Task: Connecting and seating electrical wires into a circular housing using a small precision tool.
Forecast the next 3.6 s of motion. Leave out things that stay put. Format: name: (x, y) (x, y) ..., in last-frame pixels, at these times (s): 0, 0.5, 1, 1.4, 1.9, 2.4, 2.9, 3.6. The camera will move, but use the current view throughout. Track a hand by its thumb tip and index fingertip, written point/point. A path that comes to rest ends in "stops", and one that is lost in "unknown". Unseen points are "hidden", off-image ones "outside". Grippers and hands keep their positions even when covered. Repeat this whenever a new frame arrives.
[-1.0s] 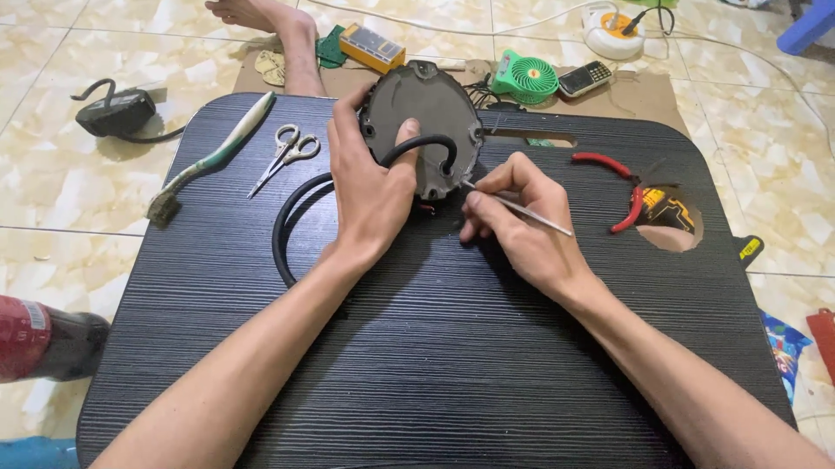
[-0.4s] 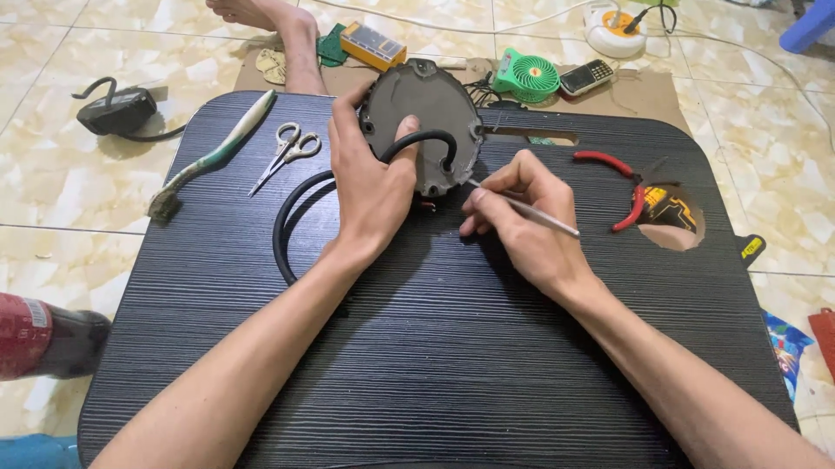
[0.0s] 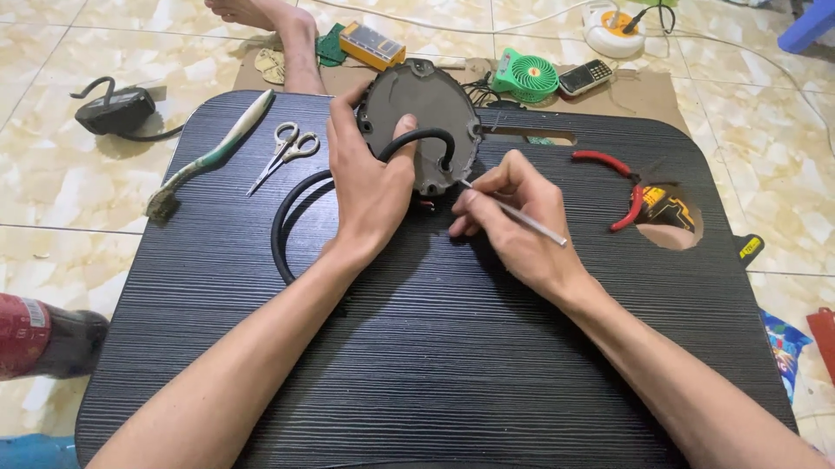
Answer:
thin metal precision tool: (514, 212) (513, 212) (522, 204) (518, 210) (522, 207) (529, 200) (537, 193) (519, 213)
right hand: (467, 199)/(478, 201) (468, 201)/(481, 200) (475, 191)/(486, 194) (470, 199)/(481, 198) (475, 203)/(484, 201) (477, 197)/(488, 195) (486, 189)/(501, 186) (472, 206)/(484, 207)

